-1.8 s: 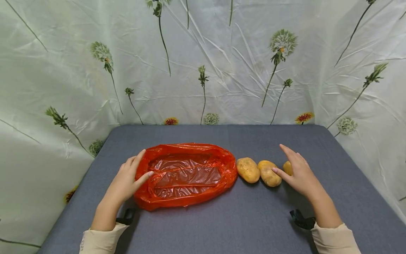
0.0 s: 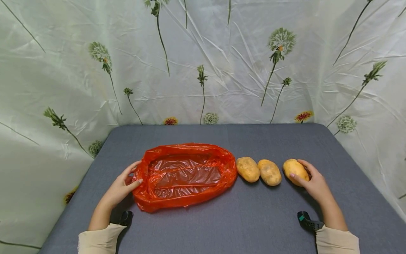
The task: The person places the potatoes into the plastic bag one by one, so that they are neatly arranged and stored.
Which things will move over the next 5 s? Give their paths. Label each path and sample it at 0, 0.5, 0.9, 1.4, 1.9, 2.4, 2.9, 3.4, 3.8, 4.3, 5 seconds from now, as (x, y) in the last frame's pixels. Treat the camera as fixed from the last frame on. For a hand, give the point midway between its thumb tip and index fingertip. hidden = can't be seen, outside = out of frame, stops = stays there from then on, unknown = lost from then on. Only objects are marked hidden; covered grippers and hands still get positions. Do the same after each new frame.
yellow potato: (296, 171) (296, 170) (296, 166) (287, 160) (269, 152) (243, 149) (219, 152) (196, 159) (184, 164) (171, 170) (164, 175)
right hand: (295, 168) (296, 166) (296, 163) (287, 157) (269, 150) (242, 148) (216, 151) (192, 159) (179, 165) (166, 171) (158, 174)

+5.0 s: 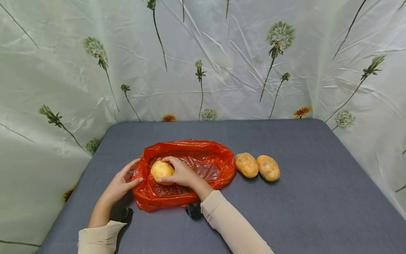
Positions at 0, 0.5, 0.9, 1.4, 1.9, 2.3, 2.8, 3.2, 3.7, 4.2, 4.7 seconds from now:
right hand: (156, 171) (159, 170) (161, 168) (170, 162) (181, 156) (192, 154) (211, 151) (225, 152) (242, 154) (256, 158) (268, 161)

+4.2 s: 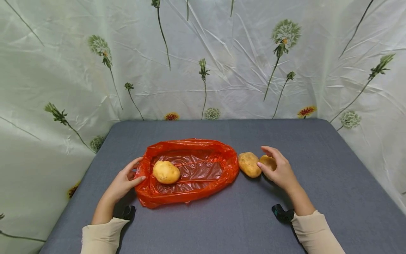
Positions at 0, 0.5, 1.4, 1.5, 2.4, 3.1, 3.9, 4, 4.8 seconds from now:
potato with a gray patch: (269, 167) (269, 167) (271, 168) (271, 168) (274, 164) (267, 163) (256, 163) (254, 162) (235, 161)
right hand: (260, 158) (271, 161) (270, 164) (270, 164) (274, 162) (269, 161) (256, 161) (255, 161) (234, 159)

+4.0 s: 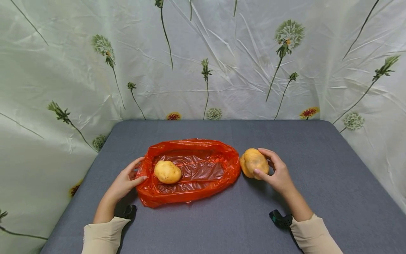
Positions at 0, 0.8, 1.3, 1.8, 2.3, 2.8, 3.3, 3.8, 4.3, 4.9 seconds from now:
potato with a gray patch: (256, 163) (237, 162) (217, 161) (204, 161) (193, 164) (188, 166) stops
right hand: (257, 162) (235, 160) (216, 158) (201, 159) (189, 162) (182, 163) (182, 165) (183, 164) (187, 160) (198, 155)

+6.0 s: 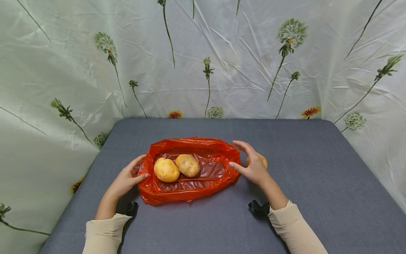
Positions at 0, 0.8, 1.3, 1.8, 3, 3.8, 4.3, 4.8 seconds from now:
speckled tan potato: (259, 162) (259, 162) (259, 162) (257, 166) (256, 165) (251, 163) (241, 160) (228, 157)
right hand: (231, 154) (252, 158) (254, 159) (255, 161) (255, 161) (251, 160) (239, 158) (226, 155)

